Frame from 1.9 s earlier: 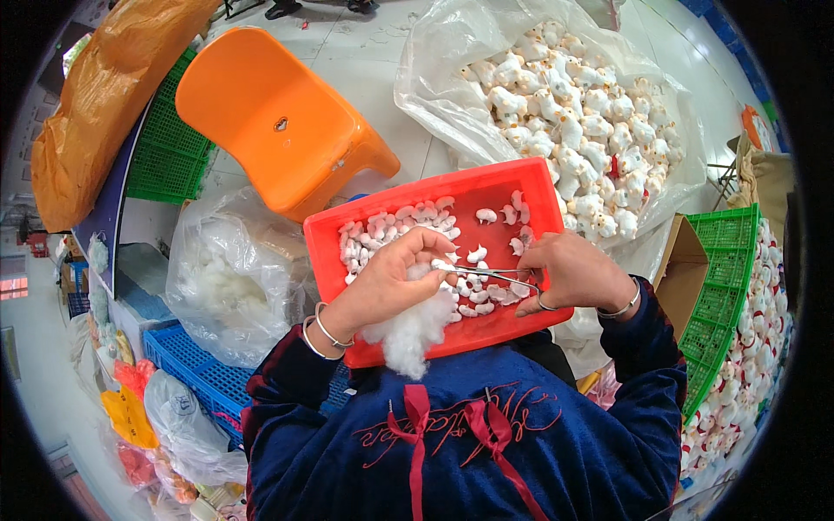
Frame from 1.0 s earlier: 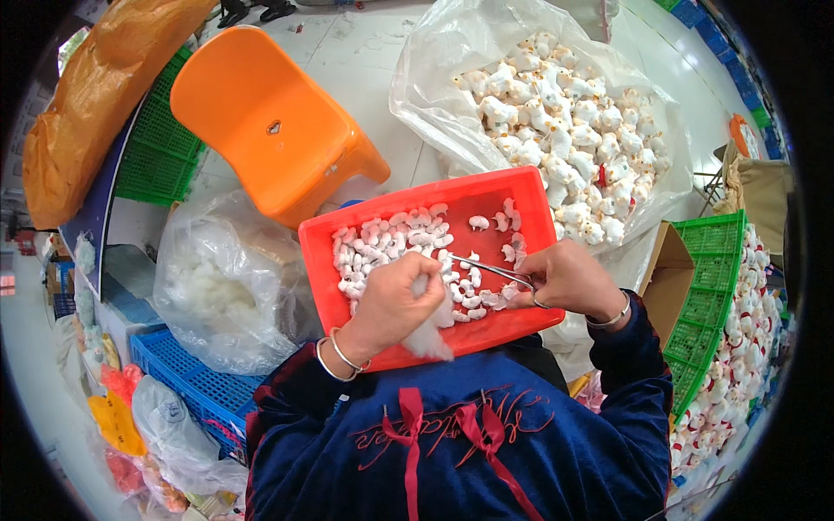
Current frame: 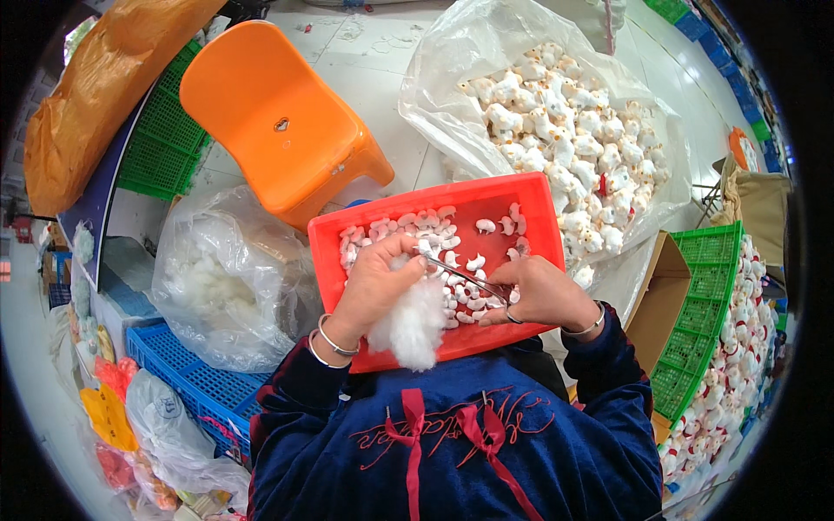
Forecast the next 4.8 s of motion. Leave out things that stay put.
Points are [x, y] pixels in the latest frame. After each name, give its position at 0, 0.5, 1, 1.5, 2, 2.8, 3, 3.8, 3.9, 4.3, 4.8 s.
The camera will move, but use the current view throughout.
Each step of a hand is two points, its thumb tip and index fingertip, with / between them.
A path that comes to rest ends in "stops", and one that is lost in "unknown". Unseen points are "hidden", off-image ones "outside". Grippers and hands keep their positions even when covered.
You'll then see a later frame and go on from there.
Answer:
metal forceps: [467, 277] [470, 276] [459, 280] [451, 285] [445, 290] [443, 305] [440, 296] [494, 247] [478, 264] [466, 266] [469, 279]
wad of white stuffing: [412, 322] [407, 326] [418, 313] [428, 319] [422, 315] [409, 292] [389, 291] [395, 301] [401, 302] [406, 307] [388, 317]
small white fabric toy part: [422, 249] [427, 255] [411, 242] [422, 240] [419, 252] [401, 236] [370, 220] [410, 230] [412, 235] [408, 241] [416, 257]
left hand: [425, 262]/[430, 258] [426, 270]/[431, 263] [419, 254]/[422, 246] [426, 260]/[430, 255] [412, 246]/[418, 250] [381, 221]/[400, 228] [353, 215]/[372, 221] [396, 227]/[411, 229] [405, 231]/[417, 233] [414, 246]/[417, 248] [423, 268]/[423, 264]
right hand: [485, 327]/[494, 295] [486, 320]/[507, 291] [465, 339]/[483, 309] [446, 332]/[471, 315] [443, 335]/[456, 316] [431, 329]/[449, 306] [456, 327]/[463, 302] [506, 293]/[509, 261] [499, 294]/[502, 266] [486, 299]/[489, 270] [495, 306]/[490, 281]

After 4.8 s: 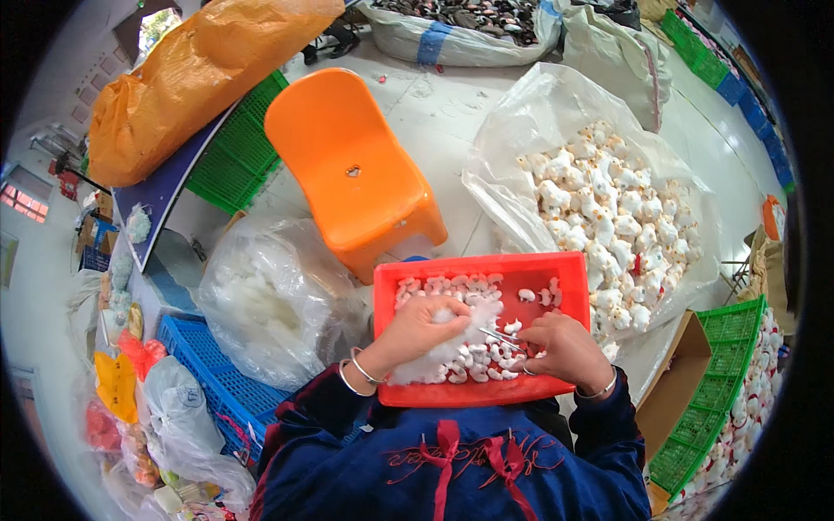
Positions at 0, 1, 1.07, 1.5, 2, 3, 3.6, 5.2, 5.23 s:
metal forceps: [503, 339] [509, 327] [504, 331] [519, 322] [507, 331] [511, 321] [514, 325] [504, 325] [504, 325]
left hand: [466, 323]/[466, 320] [460, 318]/[462, 314] [462, 319]/[464, 316] [458, 322]/[461, 315] [465, 320]/[471, 314] [451, 307]/[453, 302] [454, 315]/[460, 308] stops
right hand: [522, 365]/[521, 343] [537, 353]/[533, 330] [534, 353]/[530, 331] [537, 367]/[535, 316] [538, 357]/[531, 333] [537, 345]/[532, 314] [540, 350]/[537, 329] [536, 354]/[535, 312] [535, 355]/[534, 314]

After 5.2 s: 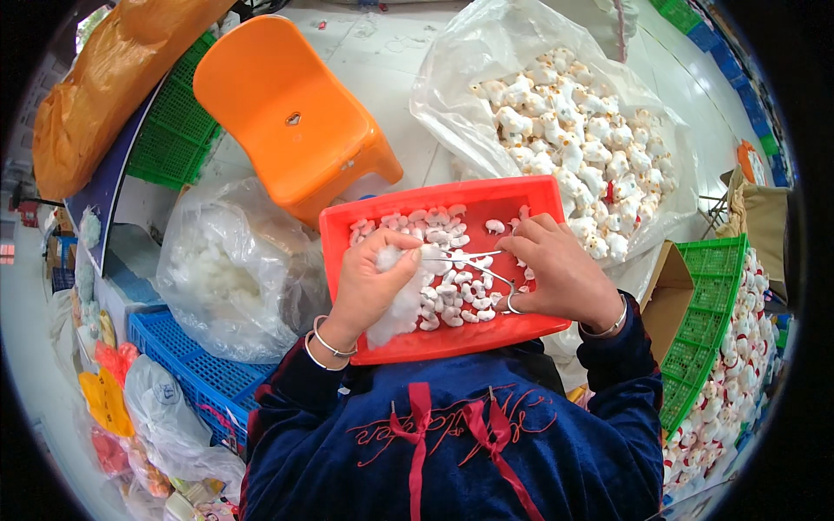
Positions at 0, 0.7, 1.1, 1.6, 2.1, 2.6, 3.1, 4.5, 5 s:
metal forceps: [472, 262] [471, 260] [475, 250] [461, 263] [467, 271] [442, 302] [453, 287] stops
wad of white stuffing: [399, 310] [395, 314] [398, 309] [399, 315] [400, 322] [401, 309] [411, 314] [406, 324] [415, 321]
left hand: [416, 254]/[417, 246] [412, 253]/[416, 245] [408, 249]/[410, 246] [409, 250]/[413, 248] [407, 259]/[415, 252] [405, 266]/[403, 253] [419, 263]/[422, 249] stops
right hand: [511, 293]/[505, 247] [513, 288]/[504, 258] [513, 281]/[505, 243] [499, 290]/[488, 256] [501, 308]/[496, 274] [439, 352]/[463, 344] [450, 327]/[468, 309] [452, 344]/[476, 291] [457, 343]/[470, 317]

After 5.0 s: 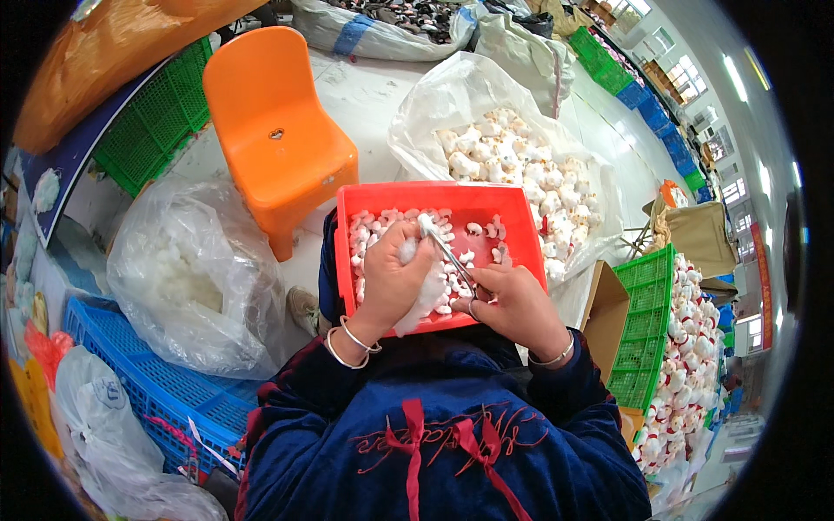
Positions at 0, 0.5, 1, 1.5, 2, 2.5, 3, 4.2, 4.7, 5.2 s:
metal forceps: [453, 260] [498, 271] [485, 273] [472, 279] [484, 269] [472, 277] stops
wad of white stuffing: [424, 294] [392, 316] [407, 318] stops
small white fabric toy part: [426, 224] [461, 257] [439, 263] [435, 263] [431, 261] [434, 262] [440, 257] [439, 258] [439, 259] [433, 266]
left hand: [426, 241]/[429, 234] [430, 267]/[437, 260] [429, 261]/[433, 258] [436, 264]/[437, 260] [424, 257]/[423, 256] [426, 258]/[428, 257] [429, 261]/[430, 255] [431, 260]/[432, 256] [433, 263]/[435, 258] [424, 264]/[427, 261]
right hand: [463, 313]/[470, 291] [525, 299]/[525, 274] [509, 310]/[508, 271] [505, 308]/[500, 283] [515, 305]/[515, 260] [502, 313]/[498, 268] [501, 316]/[498, 271] [501, 311]/[498, 284] [508, 305]/[503, 280] [506, 306]/[505, 264]

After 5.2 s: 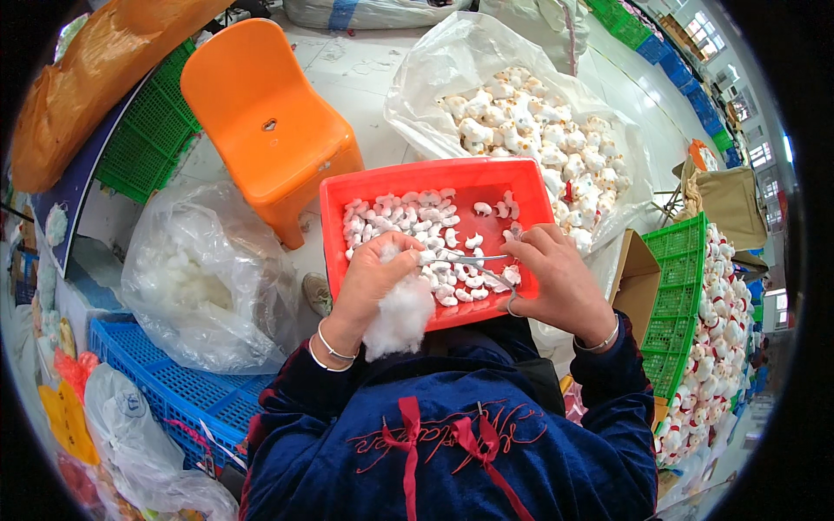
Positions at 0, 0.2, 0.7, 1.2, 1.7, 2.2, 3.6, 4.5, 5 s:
metal forceps: [474, 263] [466, 263] [470, 273] [474, 227] [470, 230] [463, 240] [494, 259] [473, 269] [471, 265]
small white fabric toy part: [426, 257] [426, 257] [432, 268] [446, 266] [442, 260] hidden hidden hidden hidden
left hand: [415, 256]/[420, 251] [419, 255]/[424, 251] [430, 264]/[432, 257] [436, 266]/[439, 259] [430, 266]/[435, 247] [425, 253]/[432, 245] [434, 266]/[434, 267] [431, 251]/[435, 259] [421, 247]/[422, 253]
right hand: [511, 299]/[508, 251] [512, 295]/[503, 260] [505, 299]/[503, 280] [452, 273]/[451, 262] [449, 265]/[451, 259] [453, 268]/[457, 253] [547, 280]/[535, 259] [502, 302]/[500, 273] [504, 303]/[504, 275]

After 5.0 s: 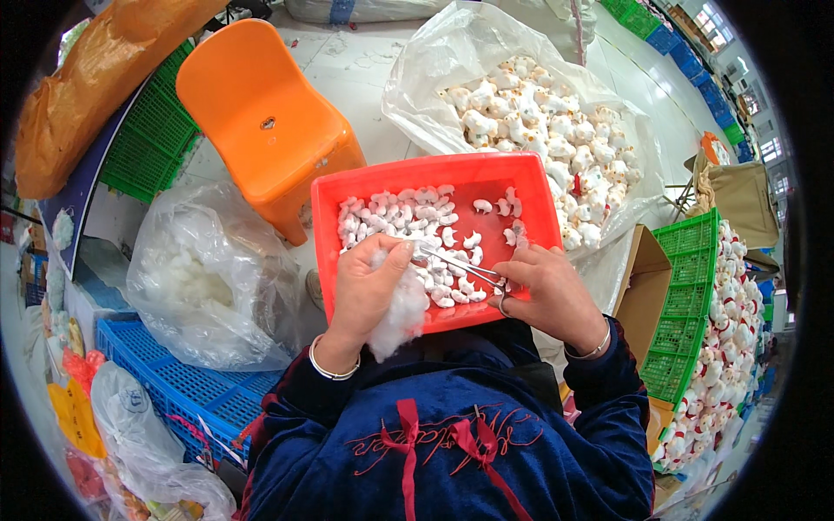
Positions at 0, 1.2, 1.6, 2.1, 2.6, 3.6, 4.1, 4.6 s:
metal forceps: [464, 266] [457, 263] [454, 261] [453, 264] [435, 253] [444, 269] [454, 280] [476, 292]
wad of white stuffing: [400, 317] [393, 315] [392, 311] [395, 313] [390, 295] [378, 311] [376, 320] [375, 323]
small white fabric toy part: [417, 249] [413, 249] [405, 244] [414, 250] [400, 232] [410, 259] [419, 269] [414, 269]
left hand: [409, 248]/[411, 254] [406, 249]/[408, 249] [394, 243]/[398, 245] [406, 248]/[410, 250] [390, 230]/[393, 232] [401, 255]/[403, 256] [407, 268]/[408, 268] [411, 272]/[409, 272]
right hand: [499, 306]/[499, 276] [488, 302]/[485, 273] [488, 301]/[483, 273] [485, 294]/[476, 270] [459, 285]/[449, 261] [470, 314]/[450, 274] [481, 323]/[451, 281] [481, 324]/[460, 299]

